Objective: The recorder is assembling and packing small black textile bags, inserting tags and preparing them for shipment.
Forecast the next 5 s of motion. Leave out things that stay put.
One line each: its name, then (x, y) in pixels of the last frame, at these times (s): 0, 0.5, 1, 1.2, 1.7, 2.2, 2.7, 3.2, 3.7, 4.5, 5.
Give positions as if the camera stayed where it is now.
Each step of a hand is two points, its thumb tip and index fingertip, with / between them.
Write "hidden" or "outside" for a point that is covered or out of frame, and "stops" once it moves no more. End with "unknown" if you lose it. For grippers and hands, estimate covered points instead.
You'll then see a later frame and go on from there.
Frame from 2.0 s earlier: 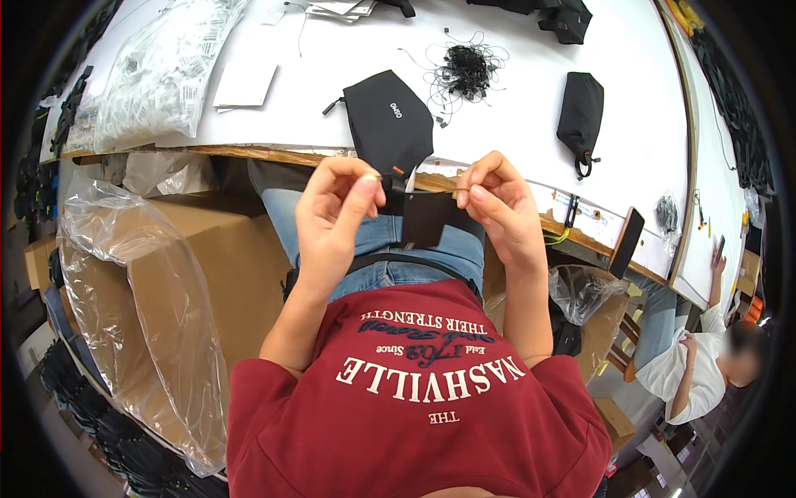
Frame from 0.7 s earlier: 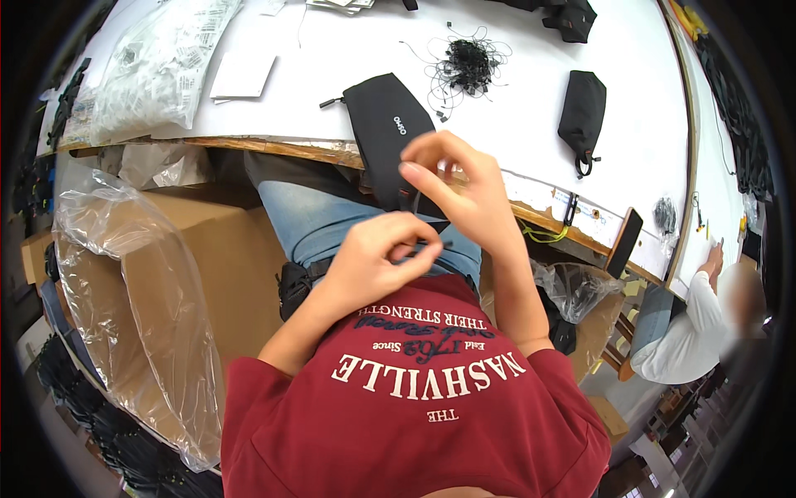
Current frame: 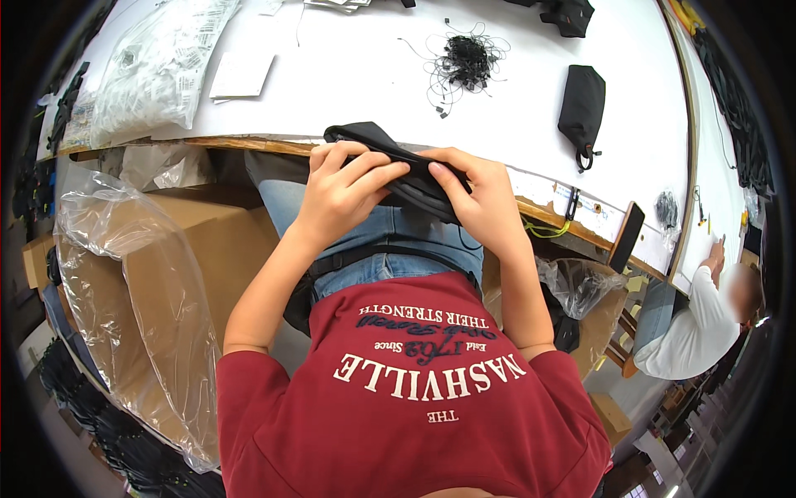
black zippered pouch: (404, 168) (404, 178) (376, 229) (376, 237) (381, 247) (391, 270) (386, 260) (406, 204) (399, 221) (416, 189) (422, 104)
black and white hang tag: hidden hidden hidden hidden (531, 159) (441, 189) (477, 152) (403, 178) hidden hidden (456, 125)
left hand: (380, 188)/(399, 170) (377, 207)/(392, 196) (355, 246)/(351, 227) (370, 268)/(374, 252) (360, 260)/(382, 249) (370, 290)/(392, 287) (366, 276)/(378, 263) (377, 223)/(380, 210) (311, 49)/(311, 41) outside (380, 94)/(361, 45)
right hand: (436, 166)/(425, 156) (442, 152)/(431, 142) (429, 254)/(420, 211) (433, 230)/(440, 223) (572, 195)/(529, 166) (452, 170)/(408, 183) (494, 142)/(476, 142) (432, 189)/(443, 193) (432, 244)/(449, 232) (454, 227)/(465, 210) (474, 174)/(482, 151)

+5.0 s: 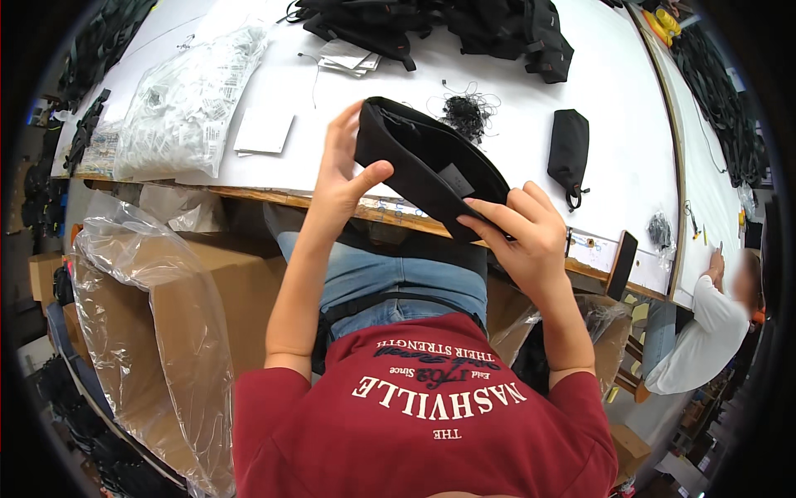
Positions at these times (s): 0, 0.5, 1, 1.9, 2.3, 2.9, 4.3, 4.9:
black zippered pouch: (427, 166) (409, 189) (441, 249) (447, 267) (447, 267) (440, 269) (412, 249) (418, 255)
left hand: (391, 157)/(373, 112) (370, 136)/(381, 126) (448, 190)/(451, 172) (448, 187)/(460, 199) (450, 191)/(460, 200) (444, 187)/(452, 185) (370, 240)/(364, 209) (372, 237)/(381, 227)
right hand: (472, 223)/(477, 203) (493, 245)/(489, 230) (487, 190)/(491, 165) (477, 213)/(483, 206) (483, 218)/(490, 207) (467, 227)/(467, 218) (480, 233)/(460, 226) (482, 261)/(475, 233)

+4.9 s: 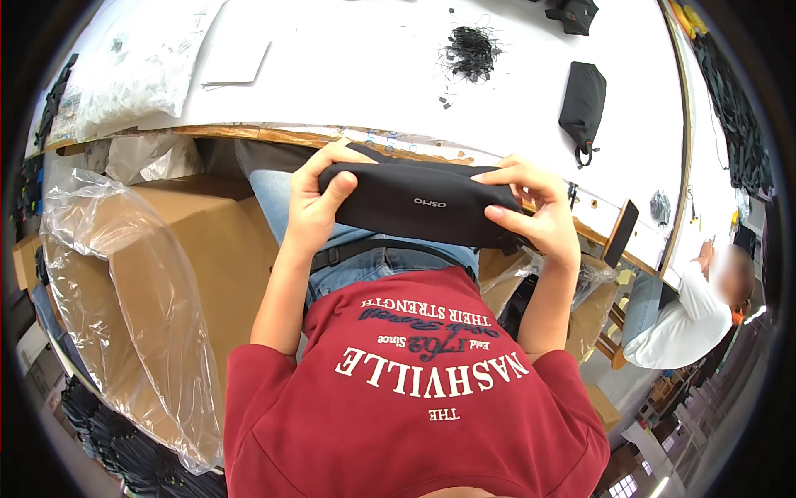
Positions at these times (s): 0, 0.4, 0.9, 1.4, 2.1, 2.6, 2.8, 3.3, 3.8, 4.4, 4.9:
black zippered pouch: (420, 202) (444, 139) (608, 110) (601, 111) (604, 122) stops
handful of white desiccant packets: hidden hidden hidden hidden hidden (124, 43) (119, 50) (103, 57) outside (360, 29) (350, 30)
left hand: (362, 177)/(373, 165) (474, 246)/(501, 189) (345, 119)/(366, 118) (131, 41)/(125, 41) (164, 30)/(151, 21) (136, 34)/(129, 41) (125, 41)/(124, 46) (107, 47)/(111, 50) outside (350, 35)/(339, 8) (243, 60)/(216, 44)
right hand: (489, 213)/(484, 180) (497, 196)/(495, 147) (595, 142)/(609, 117) (597, 140)/(606, 123) (507, 137)/(517, 116) (509, 136)/(518, 115) (512, 140)/(521, 117) (508, 137)/(517, 115) (500, 129)/(511, 107) (497, 126)/(506, 109) (445, 111)/(455, 108)

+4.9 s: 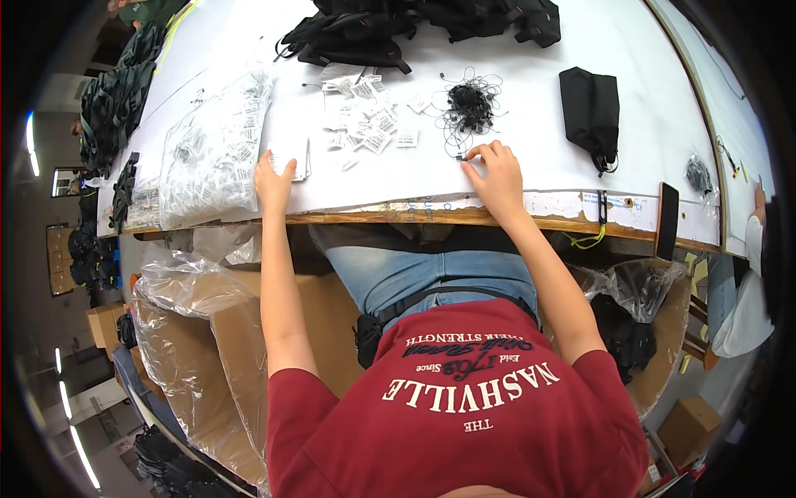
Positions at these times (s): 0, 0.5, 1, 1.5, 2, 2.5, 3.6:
black and white hang tag: (291, 158) (284, 164) (292, 166) (377, 199) (413, 200) (414, 206) (427, 235)
black tag string: (461, 157) (518, 149) (522, 151) (508, 145) (439, 183) (437, 186) (427, 202)
left hand: (295, 161)/(268, 151) (276, 167)/(254, 159) (287, 160)/(273, 156) (395, 201)/(378, 185) (423, 194)/(417, 193) stops
right hand: (466, 166)/(473, 160) (541, 175)/(547, 172) (539, 159)/(549, 150) (510, 152)/(520, 147) (443, 187)/(446, 185) (443, 192)/(446, 188) (432, 202)/(433, 203)

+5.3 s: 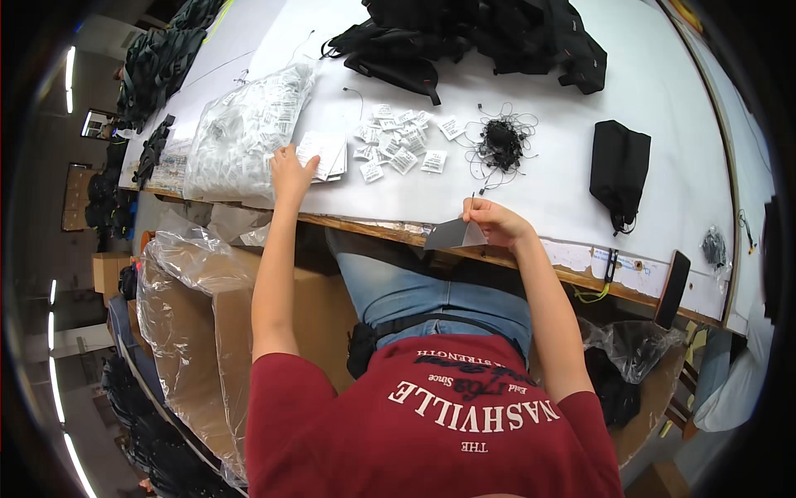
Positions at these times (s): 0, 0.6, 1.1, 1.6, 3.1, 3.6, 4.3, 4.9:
black zippered pouch: (393, 73) (391, 67) (451, 137) (460, 157) (437, 161) (438, 163) (452, 171) (448, 224)
black and white hang tag: (455, 235) (460, 238) (500, 214) (510, 204) (492, 232) (487, 233) (492, 278) (488, 291)
left hand: (316, 159)/(291, 146) (448, 105)/(433, 107) (459, 175)/(462, 163) (465, 207)/(467, 204) (474, 209)/(473, 214) (477, 214)/(472, 215) (488, 262)/(489, 247) (447, 244)/(456, 229)
right hand: (469, 213)/(465, 218) (476, 216)/(470, 218) (481, 193)/(482, 198) (478, 221)/(479, 214) (488, 209)/(490, 208) (488, 213)/(493, 214) (477, 193)/(489, 185) (486, 229)/(488, 219)

